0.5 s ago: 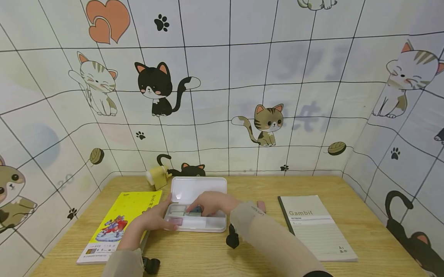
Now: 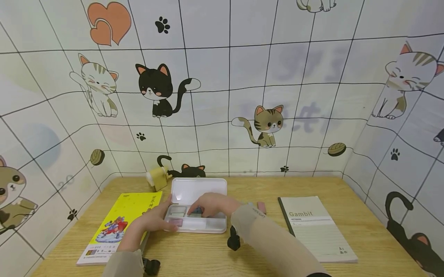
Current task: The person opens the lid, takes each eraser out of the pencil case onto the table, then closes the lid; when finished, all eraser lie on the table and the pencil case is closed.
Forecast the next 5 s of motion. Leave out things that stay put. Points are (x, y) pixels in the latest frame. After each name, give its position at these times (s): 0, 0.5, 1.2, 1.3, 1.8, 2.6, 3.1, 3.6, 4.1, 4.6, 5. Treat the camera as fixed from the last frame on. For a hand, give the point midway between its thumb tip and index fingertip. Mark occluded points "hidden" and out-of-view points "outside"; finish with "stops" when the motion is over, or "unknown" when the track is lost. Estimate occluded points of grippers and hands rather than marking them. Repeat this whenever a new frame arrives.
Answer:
gray-green eraser: (196, 215) (198, 212) (218, 202) (222, 201) (245, 200) (269, 201) (274, 205) (273, 207) stops
right hand: (198, 216) (202, 213) (220, 203) (224, 202) (247, 201) (270, 202) (275, 206) (275, 209) (274, 209) (274, 208) (267, 198)

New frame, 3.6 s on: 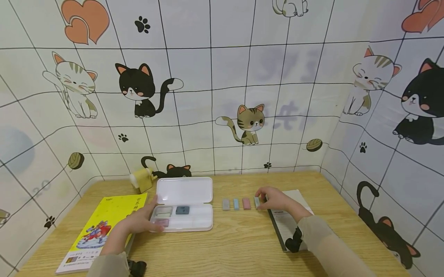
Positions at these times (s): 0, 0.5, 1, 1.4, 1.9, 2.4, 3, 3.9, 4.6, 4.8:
right hand: (259, 203) (258, 204) (258, 203) (251, 194) (218, 197) (192, 205) (186, 211) stops

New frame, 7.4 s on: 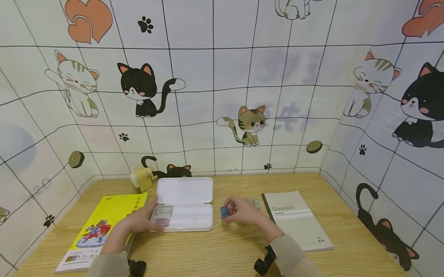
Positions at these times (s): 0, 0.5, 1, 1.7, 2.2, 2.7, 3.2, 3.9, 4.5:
dark blue eraser: (225, 212) (228, 217) (228, 220) stops
right hand: (226, 215) (229, 220) (229, 223) (229, 224) (229, 222) (205, 210) (181, 212) (168, 221) (164, 224)

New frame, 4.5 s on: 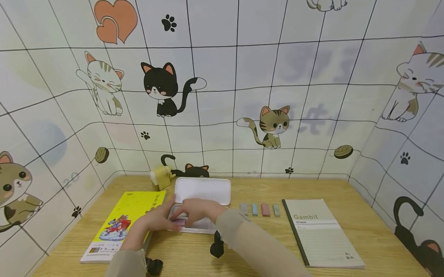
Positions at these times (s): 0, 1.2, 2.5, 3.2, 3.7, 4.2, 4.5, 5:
pinkish purple eraser: (179, 222) (189, 219) (234, 214) (257, 212) (260, 217) (259, 223) stops
right hand: (181, 224) (192, 221) (234, 214) (257, 214) (262, 219) (261, 225) stops

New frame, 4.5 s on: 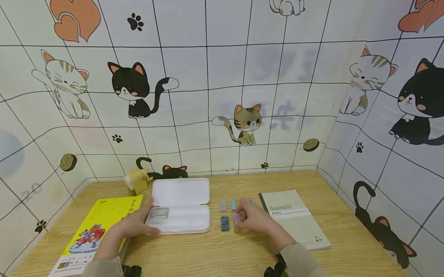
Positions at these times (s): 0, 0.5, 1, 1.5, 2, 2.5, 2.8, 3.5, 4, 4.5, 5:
pale greenish-white eraser: (160, 218) (160, 218) (160, 218) (160, 218) (160, 218) (160, 218) (160, 218) (160, 218) (159, 217) (160, 217) (169, 214)
right hand: (238, 221) (237, 221) (237, 222) (234, 212) (200, 205) (176, 208) (170, 212) (162, 216) (163, 218) (164, 218) (173, 215)

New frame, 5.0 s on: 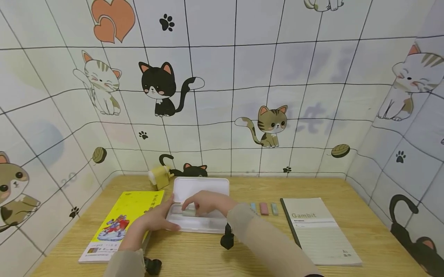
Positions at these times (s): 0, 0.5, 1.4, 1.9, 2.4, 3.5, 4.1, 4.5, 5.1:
pale greenish-white eraser: (189, 212) (205, 206) (226, 210) (240, 210) (257, 210) (269, 221) (267, 225) stops
right hand: (193, 213) (207, 207) (229, 211) (242, 212) (259, 212) (271, 223) (269, 227) stops

